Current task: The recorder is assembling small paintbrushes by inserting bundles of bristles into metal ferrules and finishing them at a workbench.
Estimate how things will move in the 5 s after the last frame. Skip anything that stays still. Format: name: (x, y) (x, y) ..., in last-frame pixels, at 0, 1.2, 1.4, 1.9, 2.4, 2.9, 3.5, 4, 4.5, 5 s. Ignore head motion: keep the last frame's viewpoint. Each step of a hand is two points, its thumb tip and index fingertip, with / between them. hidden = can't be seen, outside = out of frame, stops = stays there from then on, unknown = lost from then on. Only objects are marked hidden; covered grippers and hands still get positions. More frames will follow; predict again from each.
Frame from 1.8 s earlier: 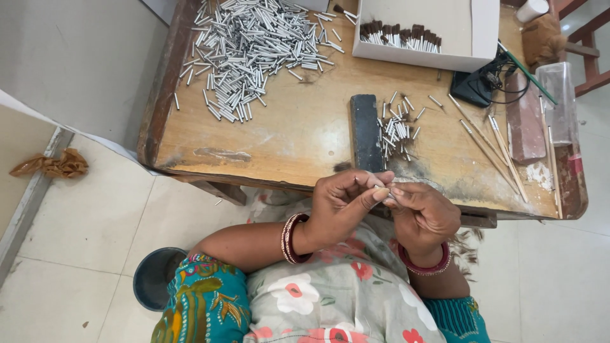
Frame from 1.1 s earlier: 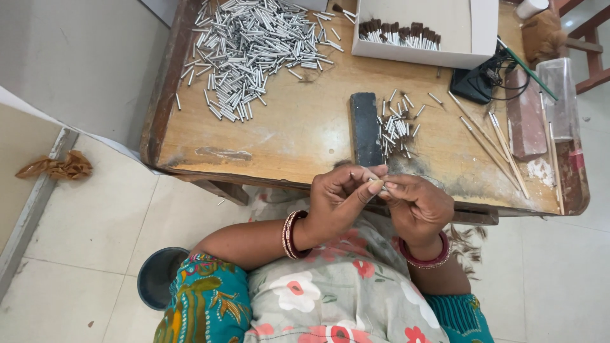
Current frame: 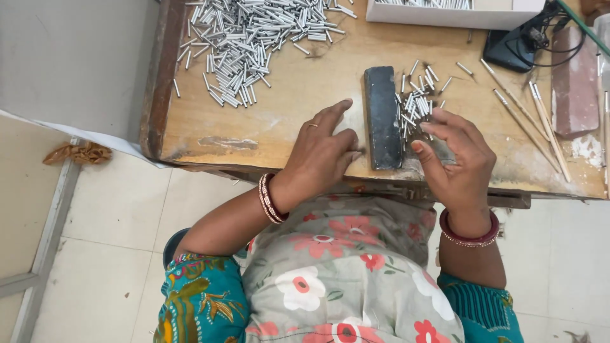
clear plastic case: (603, 48) (603, 48) (603, 48) (603, 48) (601, 79) outside outside (491, 103) stops
green-handled paintbrush: (583, 26) (583, 26) (583, 26) (583, 26) (583, 26) (593, 30) (596, 17) outside outside outside
left hand: (355, 159)/(352, 144) (449, 137)/(459, 108) (488, 95)/(498, 71) (514, 66)/(510, 54) (567, 61)/(563, 49) (598, 68)/outside (605, 70)/outside outside outside outside
right hand: (413, 143)/(426, 126) outside outside outside outside outside outside outside (606, 72)/outside (594, 65)/(602, 20)

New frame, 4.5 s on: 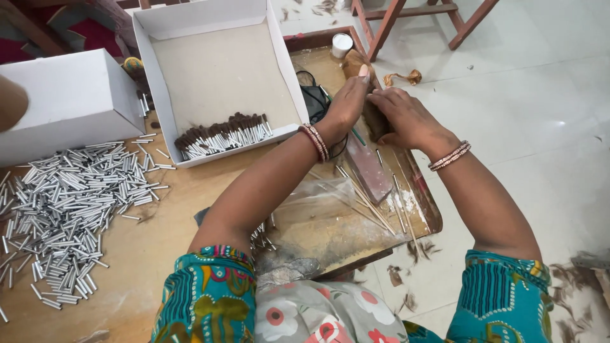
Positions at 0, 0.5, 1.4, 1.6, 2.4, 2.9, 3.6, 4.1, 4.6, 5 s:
dark brown bristle bundle: (377, 121) (371, 113) (378, 128) (380, 134) (376, 126) (383, 116) (390, 118) (221, 242) (151, 295) (99, 335)
left hand: (362, 71)/(370, 81) (382, 52)/(362, 72) (363, 59)/(372, 75) (365, 79)/(369, 85) (387, 102)/(366, 97) (381, 79)/(369, 69) (98, 227)/(94, 194) (120, 244)/(157, 216) (115, 245)/(184, 256) (118, 236)/(179, 251)
right hand: (382, 142)/(370, 93) (378, 128)/(364, 95) (387, 162)/(369, 98) (382, 159)/(355, 96) (370, 133)/(358, 110) (370, 118)/(361, 88) (393, 117)/(390, 106) (259, 200)/(248, 199) (174, 287)/(155, 296) (177, 254)/(124, 317)

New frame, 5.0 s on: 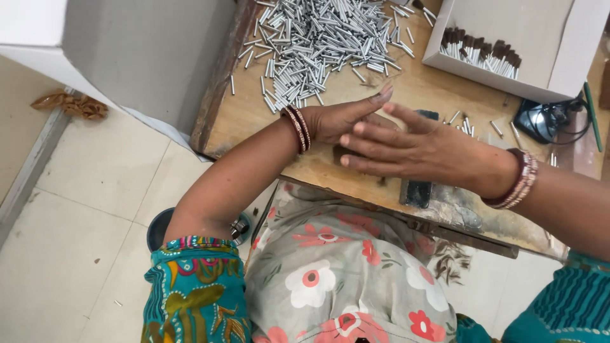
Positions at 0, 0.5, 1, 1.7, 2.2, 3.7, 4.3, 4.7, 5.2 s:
dark brown bristle bundle: (355, 154) (384, 167) (379, 173) (394, 167) (385, 172) (412, 194) (413, 196) (418, 201) (410, 186)
left hand: (384, 90)/(401, 138) (393, 77)/(419, 125) (337, 166)/(370, 146) (368, 183)/(405, 115) (368, 186)/(396, 138) (406, 218)/(418, 154) (404, 156)/(418, 129) (395, 149)/(393, 116) (397, 204)/(411, 166)
right hand: (401, 139)/(342, 155) (394, 181)/(405, 154) (389, 188)/(396, 156) (416, 177)/(427, 152) (402, 206)/(409, 204) (412, 223)/(433, 221) (408, 233)/(438, 207) (401, 228)/(429, 166) (412, 206)/(414, 180)

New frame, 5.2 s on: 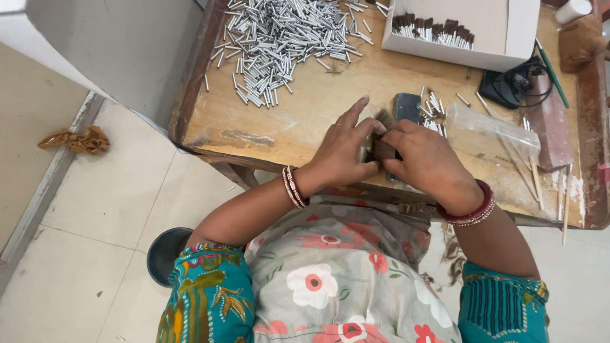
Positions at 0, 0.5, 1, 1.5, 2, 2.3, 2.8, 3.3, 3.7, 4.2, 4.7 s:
clear plastic case: (494, 131) (494, 131) (494, 131) (494, 131) (494, 131) (494, 131) (507, 144) (543, 76) outside outside outside
dark brown bristle bundle: (380, 141) (383, 138) (381, 139) (379, 140) (384, 135) (384, 135) (404, 140) (396, 142) (392, 125) (397, 120) (391, 117)
left hand: (376, 167)/(381, 127) (375, 162)/(381, 138) (369, 135)/(374, 98) (367, 120)/(369, 115) (256, 217)/(258, 209) (384, 108)/(382, 88) (402, 99)/(407, 83) (425, 130)/(408, 87) (411, 102)/(395, 76) (400, 85)/(395, 72) (373, 93)/(381, 78)
right hand: (389, 165)/(386, 141) (412, 146)/(414, 126) (391, 106)/(388, 92) (379, 117)/(378, 100) (396, 132)/(392, 114) (416, 131)/(417, 110) (509, 158)/(526, 128) (534, 112)/(547, 86) outside unknown

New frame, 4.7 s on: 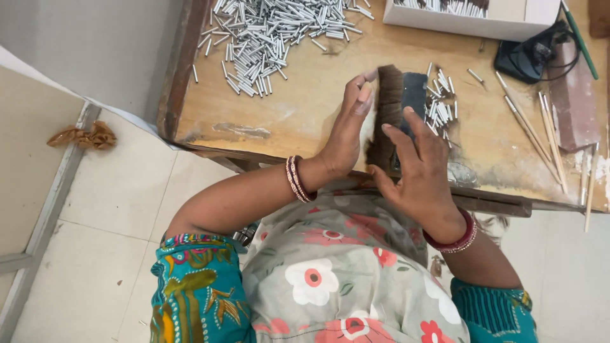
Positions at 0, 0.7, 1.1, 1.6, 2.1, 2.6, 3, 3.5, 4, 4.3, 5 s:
pair of thin wooden sticks: (588, 183) (588, 183) (588, 183) (591, 177) (594, 171) (599, 161) outside (516, 110) stops
left hand: (363, 92)/(375, 71) (363, 108)/(377, 80) (373, 81)/(389, 66) (366, 84)/(369, 60) (364, 103)/(358, 72) (369, 108)/(363, 78) (372, 110)/(368, 85) (364, 109)/(359, 87) (366, 107)/(362, 87) (366, 107)/(363, 88) (364, 112)/(362, 96)
right hand: (373, 169)/(389, 126) (373, 165)/(381, 128) (378, 144)/(386, 105) (569, 171)/(593, 152) (590, 187)/(601, 191) (592, 185)/outside (607, 186)/outside outside (604, 171)/(597, 159) (596, 166)/outside (576, 138)/(583, 139)

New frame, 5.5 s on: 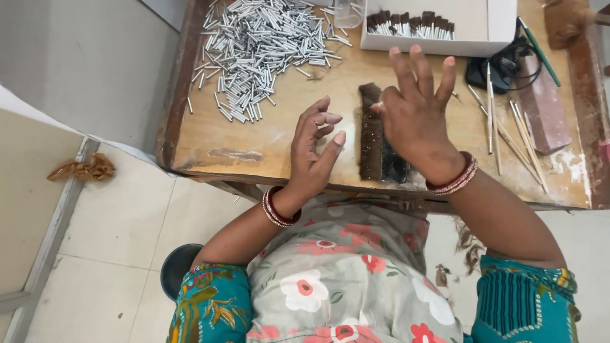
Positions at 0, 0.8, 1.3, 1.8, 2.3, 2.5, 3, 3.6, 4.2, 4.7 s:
small tuft of bristles: hidden hidden hidden (365, 175) (398, 189) (389, 197) (378, 191) (416, 185) (403, 181) (401, 185)
left hand: (341, 135)/(337, 117) (374, 185)/(369, 129) (342, 154)/(326, 120) (360, 182)/(357, 169) (361, 189)/(359, 168) (379, 190)/(371, 192) (375, 188)/(367, 193) (276, 78)/(271, 69) (383, 164)/(384, 161) (379, 173)/(384, 171)
right hand: (378, 111)/(390, 114) (389, 182)/(398, 163) (370, 179)/(372, 176) (368, 173)/(376, 172) (395, 186)/(405, 181) (387, 193)/(400, 192) (379, 191)/(384, 189) (419, 186)/(426, 182) (409, 183)/(410, 178) (403, 187)/(410, 182)

